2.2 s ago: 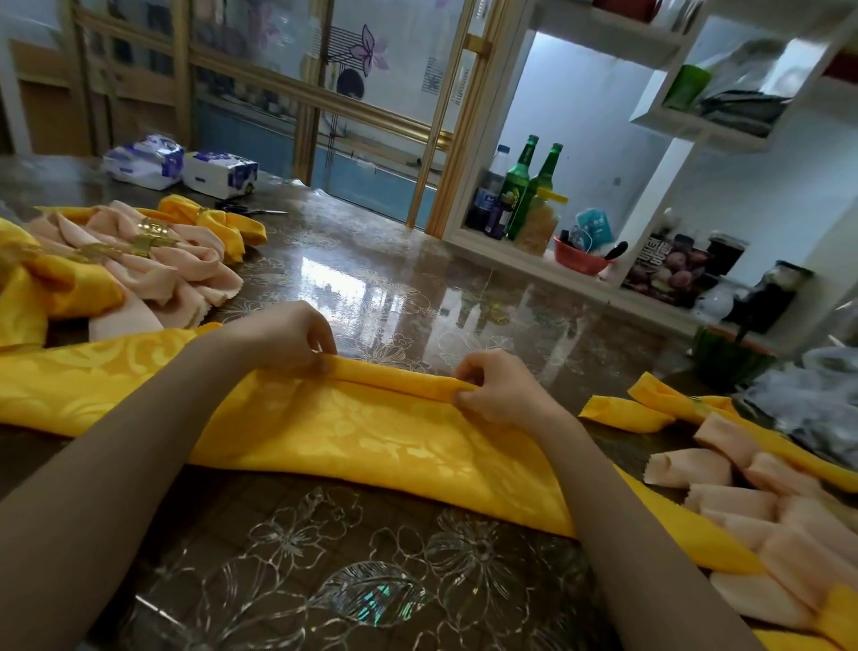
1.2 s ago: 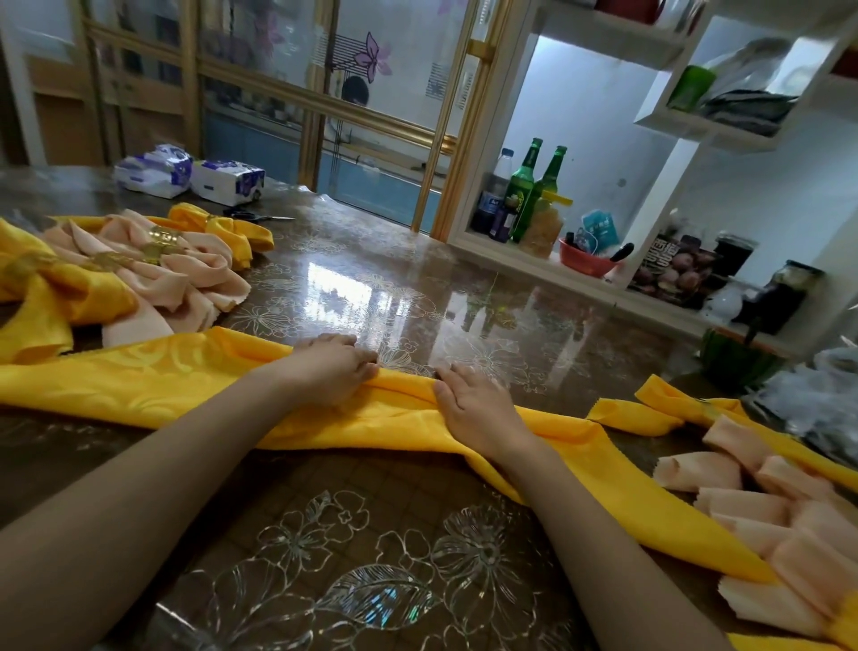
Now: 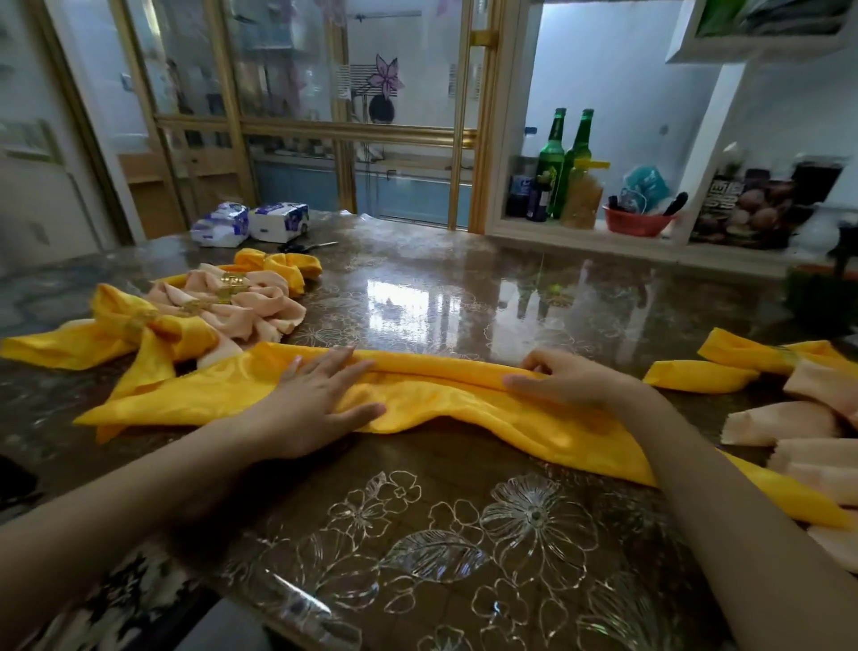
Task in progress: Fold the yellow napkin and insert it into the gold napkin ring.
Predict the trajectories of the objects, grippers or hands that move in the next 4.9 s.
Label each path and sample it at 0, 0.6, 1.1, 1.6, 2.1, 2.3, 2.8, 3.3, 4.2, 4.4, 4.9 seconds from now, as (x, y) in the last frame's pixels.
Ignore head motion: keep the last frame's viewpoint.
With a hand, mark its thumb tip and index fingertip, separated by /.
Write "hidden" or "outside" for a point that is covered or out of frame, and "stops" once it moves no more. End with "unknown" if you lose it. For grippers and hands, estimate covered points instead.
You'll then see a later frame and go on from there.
yellow cloth napkin: (442, 389) (396, 393) (439, 401) (443, 396) (436, 400) (435, 400) (434, 402) (420, 403) (434, 427) (441, 428) (473, 439)
left hand: (390, 411)/(371, 352) (182, 364)/(169, 351) (379, 367)/(390, 353) (360, 350)/(384, 339) (375, 369)/(378, 358) (368, 367)/(378, 350) (369, 377)/(372, 374) (394, 371)/(388, 348) (393, 385)/(366, 398) (413, 385)/(421, 362) (445, 426)/(434, 380)
right hand: (500, 378)/(511, 369) (517, 385)/(510, 370) (509, 390)/(501, 366) (515, 373)/(502, 364) (500, 381)/(506, 387) (500, 395)/(500, 383) (516, 413)/(496, 404) (441, 392)/(452, 359) (491, 400)/(516, 425) (481, 404)/(475, 370) (534, 440)/(524, 406)

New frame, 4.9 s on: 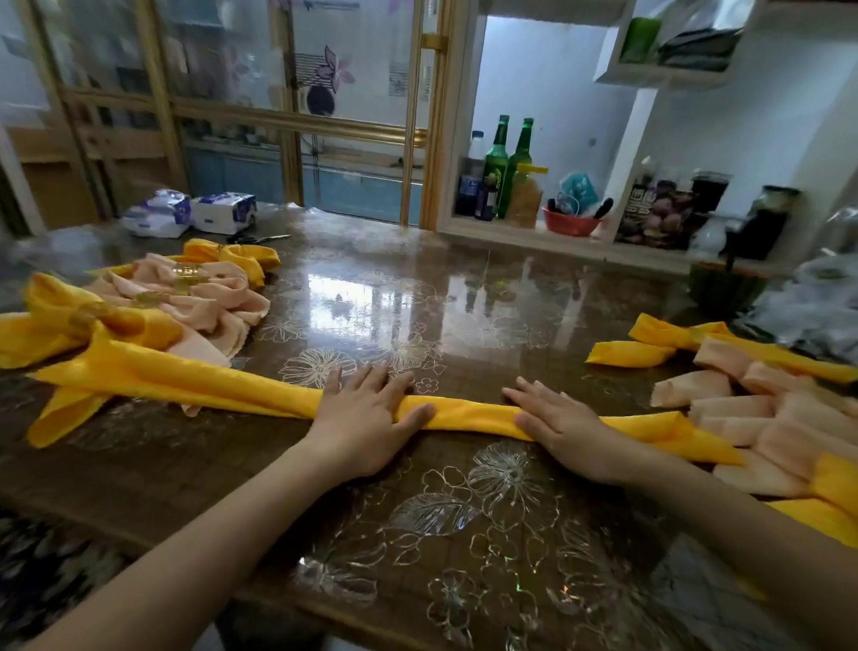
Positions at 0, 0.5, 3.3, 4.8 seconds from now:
yellow cloth napkin: (453, 415) (470, 415) (519, 382) (489, 360)
left hand: (429, 404)/(413, 363) (456, 393)/(454, 413) (534, 369)/(510, 364) (490, 348)/(445, 314)
right hand: (508, 411)/(495, 383) (553, 443)/(548, 424) (533, 375)/(524, 344) (555, 390)/(566, 382)

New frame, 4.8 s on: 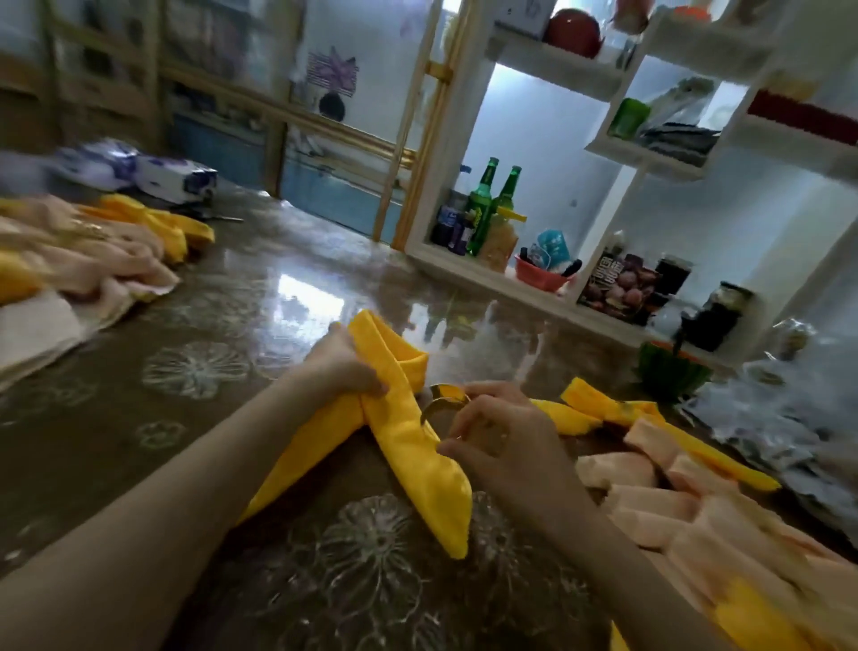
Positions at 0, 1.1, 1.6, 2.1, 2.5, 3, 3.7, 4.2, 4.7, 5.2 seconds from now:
yellow cloth napkin: (385, 396) (323, 365) (314, 353) (335, 400) (352, 398) (324, 394) (339, 398) (350, 409) (389, 395) (418, 378)
gold napkin ring: (444, 409) (406, 407) (377, 384) (367, 377) (367, 377) (354, 383) (383, 383) (394, 383) (375, 355) (409, 334)
left hand: (386, 383)/(350, 335) (398, 425)/(417, 377) (390, 413)/(404, 370) (368, 389)/(384, 352) (366, 388)/(377, 358) (367, 334)/(353, 296) (373, 373)/(377, 374) (395, 411)/(426, 375) (381, 368)/(402, 344) (411, 353)/(424, 286)
right hand: (435, 446)/(448, 440) (395, 420)/(404, 446) (396, 387)/(394, 407) (415, 427)/(417, 420) (361, 398)/(378, 392) (357, 384)/(352, 386) (377, 386)/(371, 398) (392, 388)/(387, 397) (427, 363)/(424, 378) (446, 336)/(444, 348)

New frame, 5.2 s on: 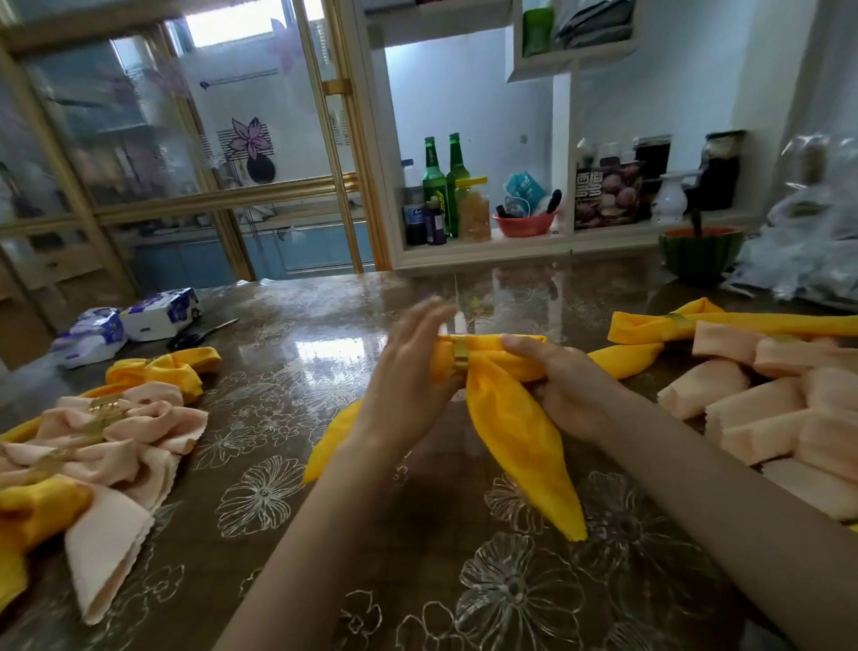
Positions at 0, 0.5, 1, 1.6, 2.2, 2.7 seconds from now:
yellow cloth napkin: (489, 389) (472, 376) (498, 409) (482, 409) (489, 373) (492, 384)
gold napkin ring: (460, 352) (456, 331) (489, 377) (473, 365) (469, 340) (469, 362)
left hand: (471, 370)/(452, 301) (443, 320)/(437, 339) (495, 339)/(491, 340) (461, 333)/(458, 345) (437, 318)/(470, 338) (445, 329)/(449, 365)
right hand: (496, 337)/(498, 346) (492, 331)/(499, 323) (482, 371)/(484, 366) (474, 367)/(485, 361) (499, 327)/(493, 331) (496, 327)/(515, 310)

